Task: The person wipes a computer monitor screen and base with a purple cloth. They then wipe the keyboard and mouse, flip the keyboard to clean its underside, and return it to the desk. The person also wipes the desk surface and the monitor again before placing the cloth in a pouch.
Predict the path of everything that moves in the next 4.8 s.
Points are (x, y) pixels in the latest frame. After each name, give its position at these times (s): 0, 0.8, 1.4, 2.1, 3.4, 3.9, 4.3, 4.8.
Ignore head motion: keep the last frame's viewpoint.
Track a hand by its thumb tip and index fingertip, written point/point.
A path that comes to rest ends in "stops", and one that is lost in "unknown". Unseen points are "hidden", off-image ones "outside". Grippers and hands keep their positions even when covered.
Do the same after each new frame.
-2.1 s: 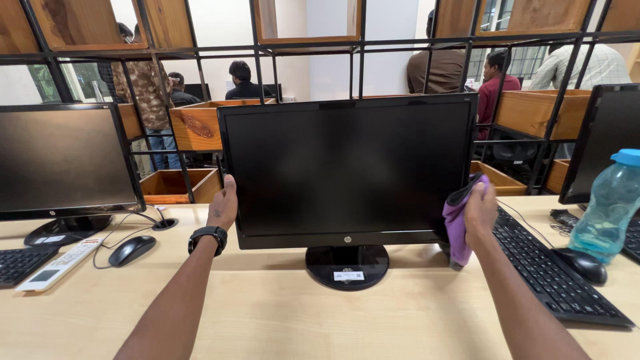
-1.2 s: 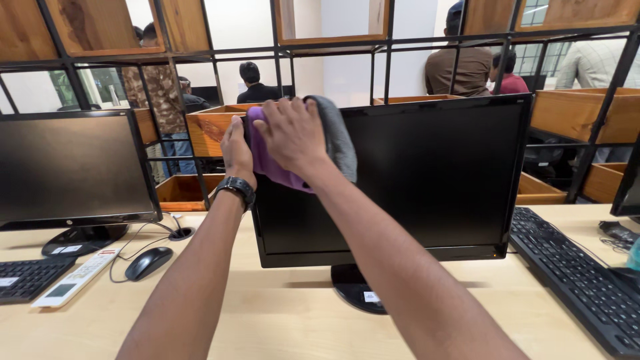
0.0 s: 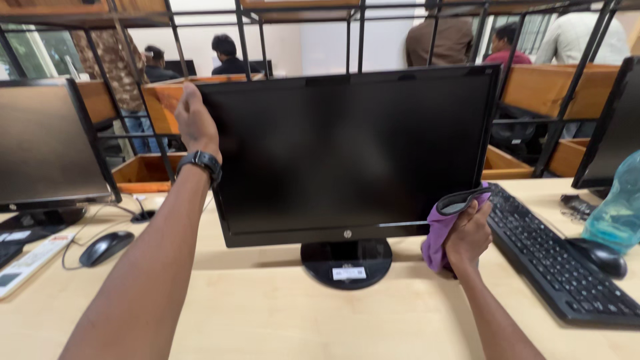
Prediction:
purple and grey cloth: (448, 228) (403, 242) (211, 283) (160, 206) (228, 250) (208, 105) (217, 178) (240, 260)
left hand: (185, 82)/(195, 87) (191, 85)/(207, 96) (203, 95)/(212, 96) (128, 165)/(152, 166) (222, 203)/(240, 218) (173, 47)/(214, 74) (181, 134)/(214, 136) (250, 249)/(234, 243)
right hand: (473, 199)/(475, 204) (398, 226)/(423, 231) (217, 260)/(213, 255) (286, 112)/(285, 107) (363, 65)/(383, 87) (364, 65)/(386, 87) (357, 66)/(379, 84) (353, 70)/(375, 90)

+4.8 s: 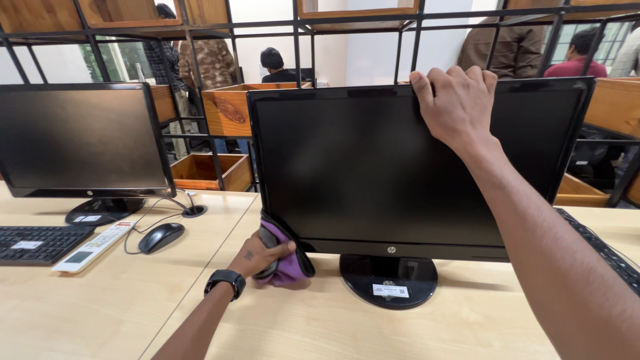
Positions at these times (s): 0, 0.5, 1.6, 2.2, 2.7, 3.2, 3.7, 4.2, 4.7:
purple and grey cloth: (284, 256) (294, 283) (430, 107) (551, 115) (531, 246) (441, 274) (497, 283) (517, 292) (504, 300)
black HP monitor: (405, 168) (403, 170) (406, 167) (400, 165) (399, 164) (398, 161) stops
left hand: (294, 247)/(279, 239) (324, 252)/(305, 254) (350, 93)/(340, 102) (369, 74)/(352, 97) (366, 71)/(349, 91) (367, 73)/(349, 92) (366, 85)/(352, 80) (369, 88)/(352, 78) (387, 267)/(408, 241)
right hand: (414, 74)/(434, 95) (393, 121)/(413, 95) (381, 82)/(397, 74) (575, 78)/(587, 73) (562, 225)/(541, 222) (438, 262)/(438, 266) (479, 269)/(484, 260) (459, 266)/(475, 251) (441, 271)/(456, 272)

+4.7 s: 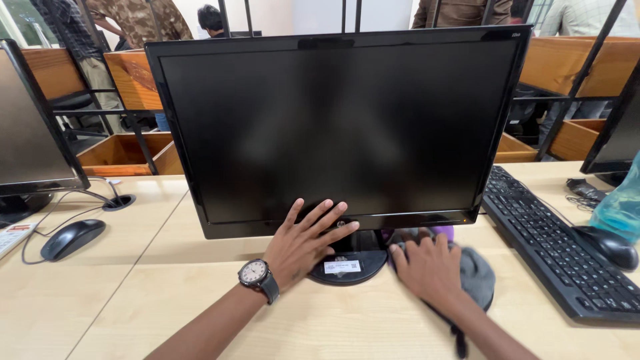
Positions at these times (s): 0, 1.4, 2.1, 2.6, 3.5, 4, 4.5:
purple and grey cloth: (455, 272) (265, 286) (253, 209) (254, 200) (256, 187) (259, 185) (189, 262)
black HP monitor: (340, 135) (388, 136) stops
left hand: (338, 252)/(358, 222) (300, 215)/(297, 209) (274, 210)/(260, 196) (327, 198)/(324, 189) (277, 194)/(274, 197) (275, 192)/(267, 186) (213, 252)/(204, 234)
right hand: (395, 249)/(409, 247) (302, 246)/(302, 242) (340, 258)/(348, 235) (338, 262)/(348, 237) (335, 260)/(345, 235) (338, 258)/(345, 232) (336, 258)/(353, 236)

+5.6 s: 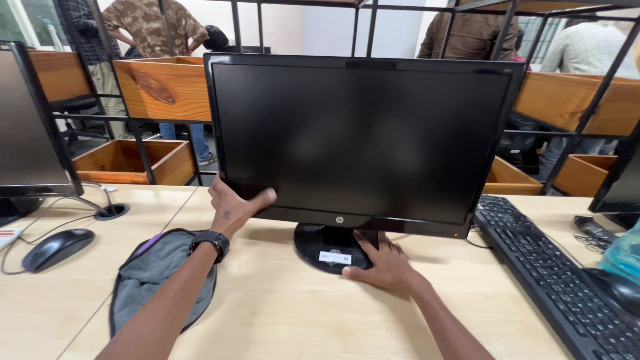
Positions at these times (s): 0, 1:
black HP monitor: (355, 145) (343, 128)
right hand: (344, 272)/(361, 234) (345, 244)/(354, 220)

